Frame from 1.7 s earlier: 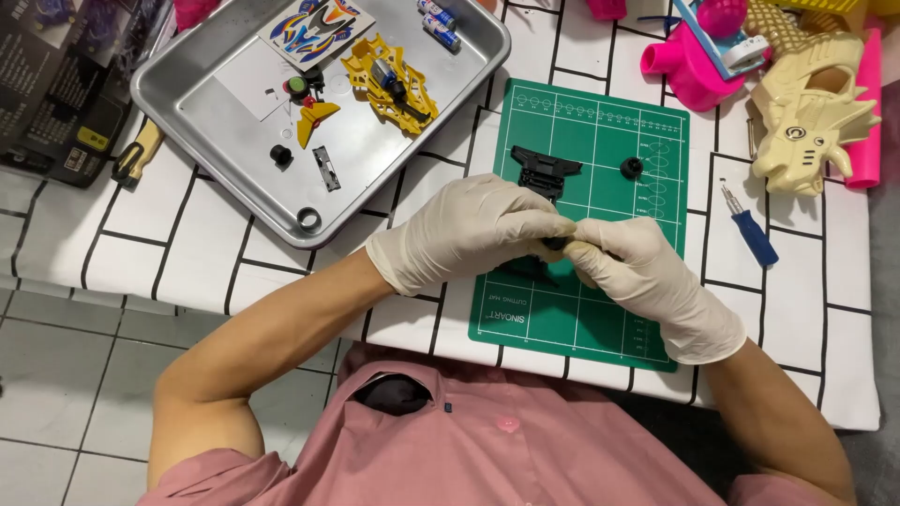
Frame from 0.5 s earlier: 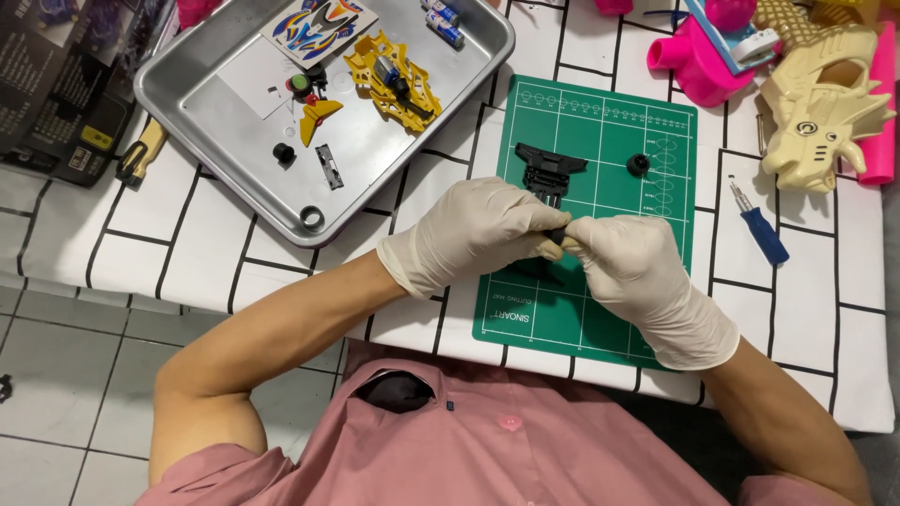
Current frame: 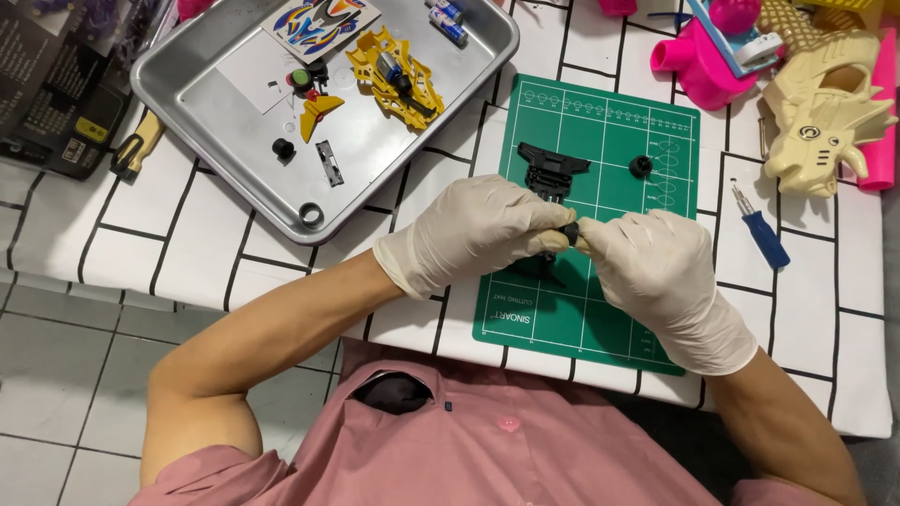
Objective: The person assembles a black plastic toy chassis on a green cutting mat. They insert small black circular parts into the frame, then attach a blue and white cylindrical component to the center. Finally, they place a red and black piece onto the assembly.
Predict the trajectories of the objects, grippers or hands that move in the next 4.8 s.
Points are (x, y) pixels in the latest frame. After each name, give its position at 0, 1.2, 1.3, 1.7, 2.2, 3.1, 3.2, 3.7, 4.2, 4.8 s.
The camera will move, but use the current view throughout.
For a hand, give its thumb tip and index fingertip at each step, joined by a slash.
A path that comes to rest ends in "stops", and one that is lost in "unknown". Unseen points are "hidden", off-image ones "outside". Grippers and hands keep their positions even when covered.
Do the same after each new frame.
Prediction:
black toy wheel hub: (570, 232) (567, 229) (569, 229) (563, 237) (568, 227) (585, 208) (595, 202) (584, 209) (578, 220) (579, 222)
black rubber tire ring: (311, 214) (311, 214) (311, 214) (311, 214) (311, 216) (459, 207) (476, 206) (567, 200) (571, 218) (577, 223)
left hand: (566, 238)/(565, 213) (561, 236)/(576, 212) (567, 236)/(578, 209) (553, 235)/(570, 218) (318, 192)/(330, 179) (505, 195)/(528, 174) (557, 200)/(577, 154) (571, 219)/(584, 175) (577, 241)/(587, 194) (574, 240)/(586, 206)
right hand: (587, 229)/(581, 225) (577, 226)/(577, 218) (579, 230)/(577, 225) (567, 244)/(562, 239) (576, 238)/(575, 232) (591, 218)/(595, 210) (600, 210)/(602, 203) (589, 214)/(593, 211) (590, 221)/(589, 219) (590, 222)/(591, 224)

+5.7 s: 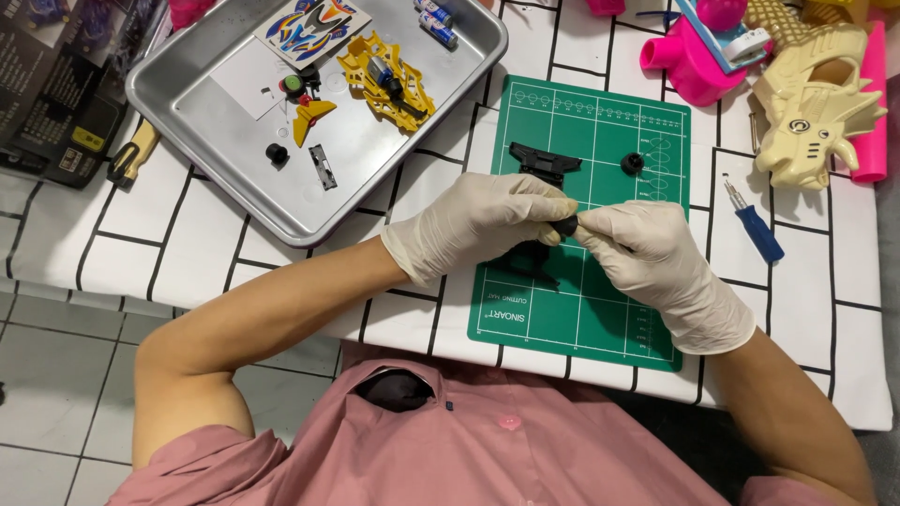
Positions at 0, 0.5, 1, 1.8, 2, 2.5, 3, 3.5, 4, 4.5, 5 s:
black toy wheel hub: (567, 225) (572, 221) (567, 227) (569, 221) (571, 217) (572, 218) (570, 217) (571, 213) (572, 218) (574, 226) (557, 256)
black rubber tire ring: (564, 225) (569, 221) (564, 227) (567, 221) (569, 217) (569, 217) (569, 215) (569, 213) (571, 218) (572, 226) (556, 256)
left hand: (564, 237)/(577, 212) (572, 237)/(585, 200) (561, 230)/(579, 214) (557, 233)/(586, 202) (560, 227)/(577, 191) (568, 228)/(569, 209) (566, 228)/(568, 212) (560, 214)/(567, 207) (565, 227)/(572, 200) (569, 236)/(577, 210) (554, 271)/(563, 235)
right hand: (573, 229)/(574, 228) (579, 228)/(581, 226) (572, 232)/(574, 229) (579, 224)/(578, 229) (582, 222)/(576, 237) (577, 222)/(573, 242) (572, 223)/(570, 240) (571, 219)/(567, 240) (575, 222)/(576, 228) (579, 233)/(581, 234) (559, 254)/(561, 253)

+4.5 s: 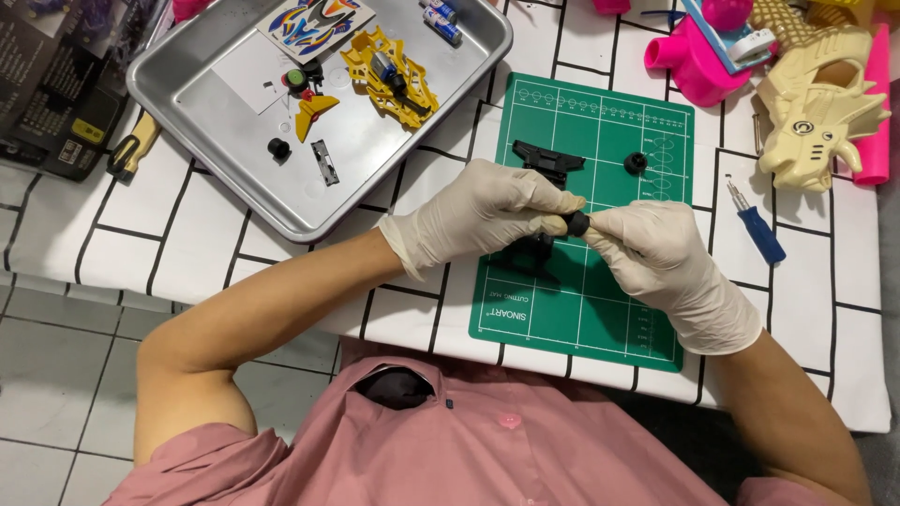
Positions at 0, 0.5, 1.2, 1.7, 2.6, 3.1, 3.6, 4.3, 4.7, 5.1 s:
black toy wheel hub: (578, 224) (560, 253) (569, 226) (571, 222) (568, 224) (565, 229) (567, 236) (570, 232) (581, 218) (574, 239)
black rubber tire ring: (575, 224) (559, 253) (566, 225) (568, 222) (567, 224) (563, 229) (565, 236) (568, 232) (580, 218) (573, 239)
left hand: (572, 233)/(581, 207) (557, 268)/(567, 232) (561, 245)/(571, 210) (572, 244)/(576, 212) (567, 238)/(579, 207) (565, 243)/(578, 212) (563, 246)/(566, 234) (562, 244)/(585, 213) (572, 237)/(588, 190) (566, 252)/(575, 229)
right hand: (582, 230)/(585, 232) (562, 251)/(564, 251) (580, 227)/(580, 230) (577, 223)/(574, 222) (576, 226)/(573, 231) (571, 233)/(573, 239) (569, 240)/(574, 249) (575, 228)/(580, 240) (587, 216)/(591, 229) (584, 235)/(576, 234)

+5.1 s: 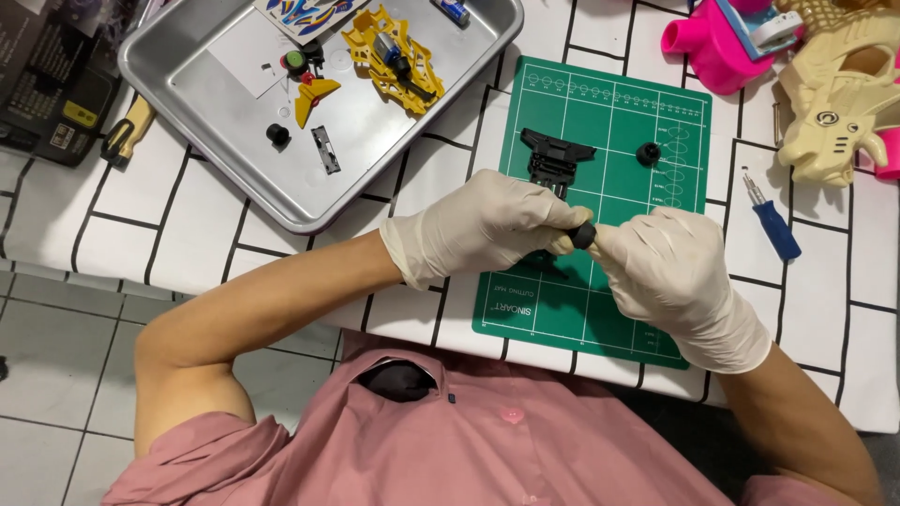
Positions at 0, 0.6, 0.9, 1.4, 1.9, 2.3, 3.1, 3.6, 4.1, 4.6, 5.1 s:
black toy wheel hub: (584, 235) (588, 228) (581, 221) (563, 236) (584, 218) (575, 223) (586, 215) (580, 206) (575, 204) (568, 224) (675, 169)
black rubber tire ring: (582, 235) (587, 228) (581, 221) (563, 236) (582, 217) (573, 223) (584, 215) (578, 206) (575, 204) (568, 224) (675, 169)
thin metal axle rod: hidden hidden hidden hidden hidden hidden hidden (594, 208) (608, 203) (601, 218) (682, 200)
left hand: (574, 248)/(584, 224) (579, 245)/(589, 218) (580, 231)/(574, 226) (559, 254)/(562, 239) (575, 240)/(587, 209) (570, 246)/(583, 212) (583, 229)/(596, 193) (571, 226)/(589, 189) (573, 226)/(579, 192) (565, 230)/(588, 217) (575, 224)/(601, 186)
right hand: (594, 230)/(585, 229) (598, 221)/(589, 222) (600, 209)/(605, 222) (587, 233)/(595, 250) (598, 220)/(603, 221) (591, 220)/(587, 227) (593, 217)/(599, 215) (598, 216)/(597, 211) (624, 196)/(618, 198) (612, 218)/(610, 214) (652, 203)/(658, 196)

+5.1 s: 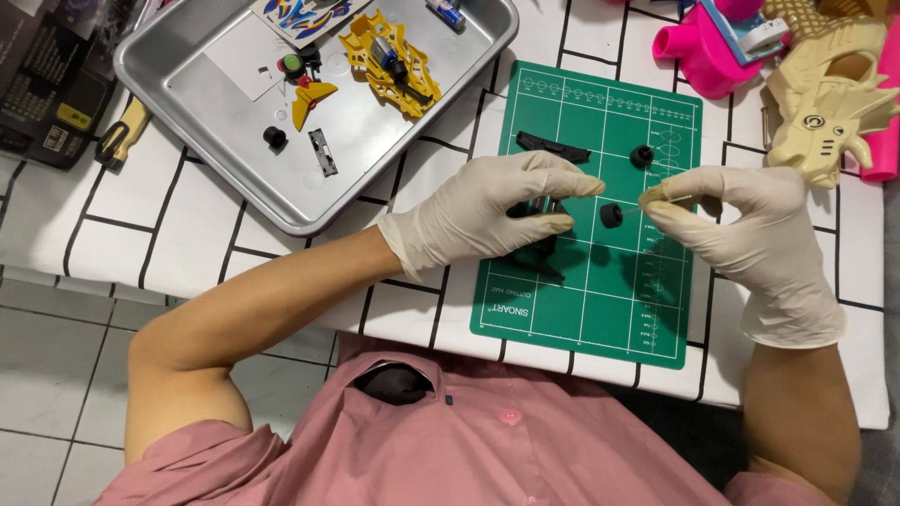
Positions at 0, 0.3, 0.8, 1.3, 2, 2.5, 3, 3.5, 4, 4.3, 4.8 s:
thin metal axle rod: (675, 201) hidden hidden hidden hidden (703, 146) stops
small metal contact piece: hidden hidden hidden hidden hidden (558, 213) (572, 207) (555, 225) (548, 232) stops
left hand: (571, 225)/(596, 188) (572, 192)/(597, 147) (411, 67)/(410, 36) (277, 94)/(259, 86) (424, 146)/(409, 155) (541, 212)/(525, 218) (569, 211)/(532, 205) (526, 262)/(562, 133) (535, 280)/(561, 137) stops
right hand: (645, 204)/(652, 197) (691, 170)/(690, 173) (697, 155)/(700, 153) (702, 143)/(729, 90) (659, 147)/(673, 151) (561, 215)/(566, 222) (569, 203)/(576, 202) (558, 233)/(563, 224) (552, 238)/(556, 230) (551, 235)/(558, 230) (551, 229)/(555, 229)

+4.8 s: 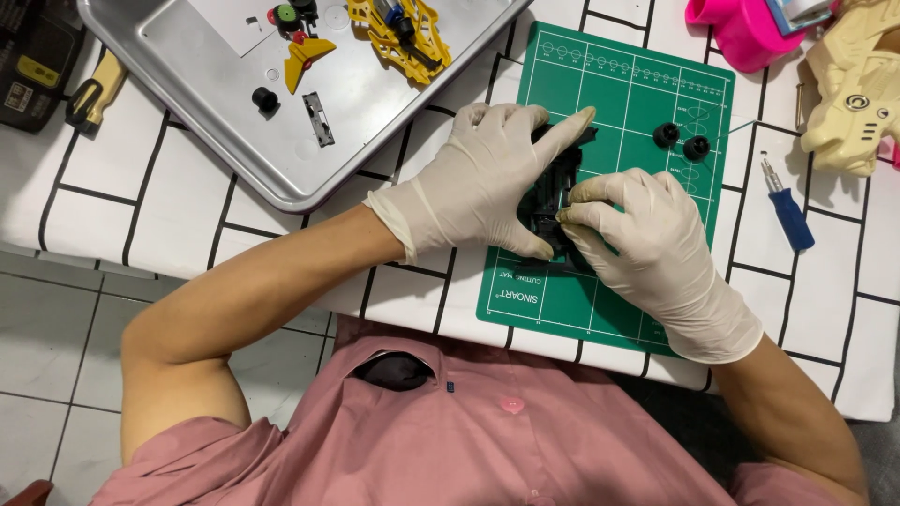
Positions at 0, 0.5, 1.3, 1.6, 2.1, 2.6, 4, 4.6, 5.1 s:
black plastic toy chassis: (554, 195) (554, 197) (558, 200) (558, 200) (559, 199) (558, 200) (564, 200) (562, 199) (568, 207)
right hand: (566, 211)/(571, 212) (563, 215)/(566, 216) (591, 210)/(570, 195) (581, 219)/(561, 205) (588, 227)/(563, 219) (592, 217)/(563, 201) (594, 215)/(565, 208) (592, 217)/(564, 209) (589, 205)/(578, 203)

